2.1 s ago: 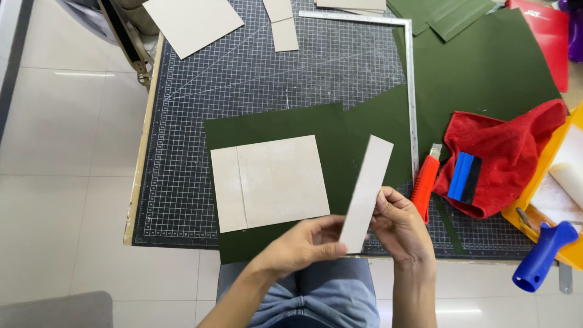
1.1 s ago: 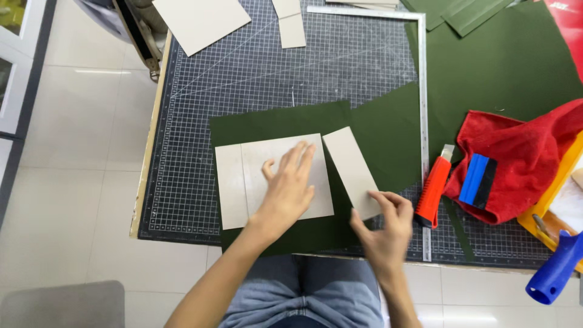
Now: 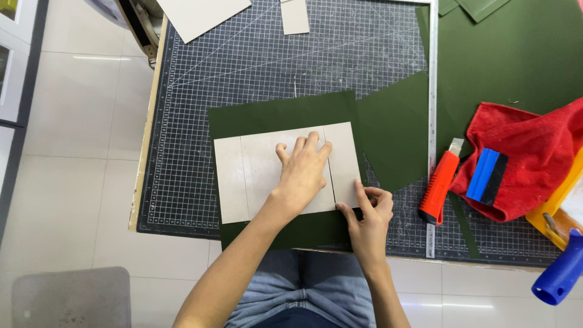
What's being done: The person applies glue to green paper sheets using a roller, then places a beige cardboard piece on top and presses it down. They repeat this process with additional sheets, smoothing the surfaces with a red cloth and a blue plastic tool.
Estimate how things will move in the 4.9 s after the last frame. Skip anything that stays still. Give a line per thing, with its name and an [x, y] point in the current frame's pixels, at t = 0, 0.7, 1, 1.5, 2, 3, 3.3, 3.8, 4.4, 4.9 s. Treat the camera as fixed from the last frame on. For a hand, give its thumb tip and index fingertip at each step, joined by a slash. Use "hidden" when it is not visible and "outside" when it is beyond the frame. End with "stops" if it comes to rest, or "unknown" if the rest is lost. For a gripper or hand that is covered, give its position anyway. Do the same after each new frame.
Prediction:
narrow beige cardboard strip: [343, 166] [340, 168] [335, 154] stops
square beige cardboard panel: [287, 172] [287, 172] [284, 177] [280, 169] [270, 176] [284, 170] [287, 167] [288, 163] stops
left hand: [317, 179]/[329, 148] [319, 182]/[329, 150] [289, 152]/[304, 129] [255, 118]/[254, 123] [217, 115]/[240, 134] [288, 104]/[290, 122] [282, 105]/[289, 120] [276, 106]/[285, 122] [271, 113]/[281, 123] [274, 124]/[281, 128]
right hand: [337, 206]/[355, 180] [339, 206]/[341, 188] [348, 219]/[348, 198] [294, 237]/[280, 216] [287, 244]/[304, 206] [316, 205]/[303, 218] [317, 199]/[304, 212] [319, 197]/[307, 210] stops

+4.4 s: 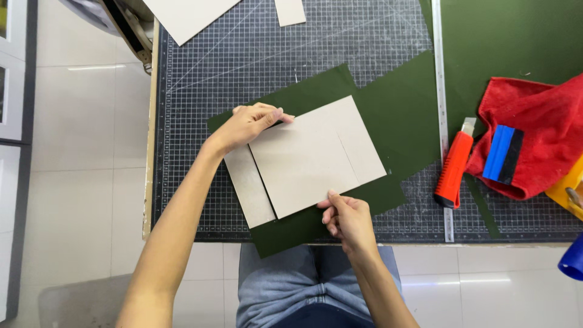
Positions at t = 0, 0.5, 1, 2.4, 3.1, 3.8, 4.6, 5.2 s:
narrow beige cardboard strip: [356, 140] [356, 140] [360, 139] [357, 137] [353, 153] [353, 153] [354, 163] [353, 163]
narrow beige cardboard strip: [248, 183] [248, 183] [248, 183] [248, 183] [240, 195] [274, 278] [221, 195] [235, 171]
dark green paper sheet: [306, 160] [306, 160] [306, 160] [306, 158] [302, 173] [302, 173] [305, 171] [304, 165]
left hand: [279, 111]/[289, 121] [283, 122]/[290, 126] [313, 149]/[306, 121] [319, 153]/[314, 131] [198, 240]/[181, 224] [259, 276]/[289, 271] [241, 220]/[218, 205] [254, 195]/[222, 177]
right hand: [332, 191]/[322, 206] [333, 190]/[322, 205] [346, 148]/[354, 131] [324, 137]/[334, 103] [238, 209]/[262, 161] [296, 262]/[257, 275] [317, 197]/[348, 153] [264, 157]/[261, 131]

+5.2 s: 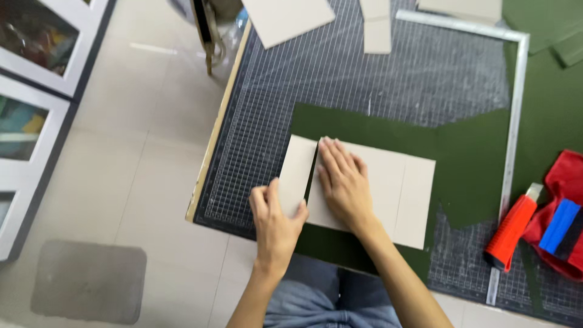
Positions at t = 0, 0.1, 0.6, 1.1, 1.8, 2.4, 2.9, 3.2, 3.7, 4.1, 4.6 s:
narrow beige cardboard strip: [295, 178] [296, 176] [298, 173] [299, 173] [300, 174] [301, 172] [305, 171] [306, 170] [308, 178] [308, 178] [308, 167]
blue plastic squeegee with black edge: [563, 228] [563, 228] [563, 228] [563, 228] [563, 228] [563, 228] [563, 228] [563, 228] [561, 222] [551, 242] [496, 283]
left hand: [301, 204]/[277, 180] [304, 203]/[280, 178] [307, 199]/[283, 175] [308, 198]/[284, 174] [305, 206]/[288, 177] [322, 182]/[317, 165] [354, 175]/[334, 130] [355, 173]/[335, 129] [357, 274]/[382, 248] [356, 272]/[374, 247] [356, 268]/[374, 259]
right hand: [320, 171]/[323, 145] [317, 171]/[321, 146] [312, 171]/[315, 146] [312, 171]/[316, 146] [310, 172]/[318, 144] [364, 180]/[404, 162] [367, 181]/[401, 160] [372, 179]/[400, 156] [543, 215]/outside [528, 239]/[537, 241] [489, 275]/[489, 265]

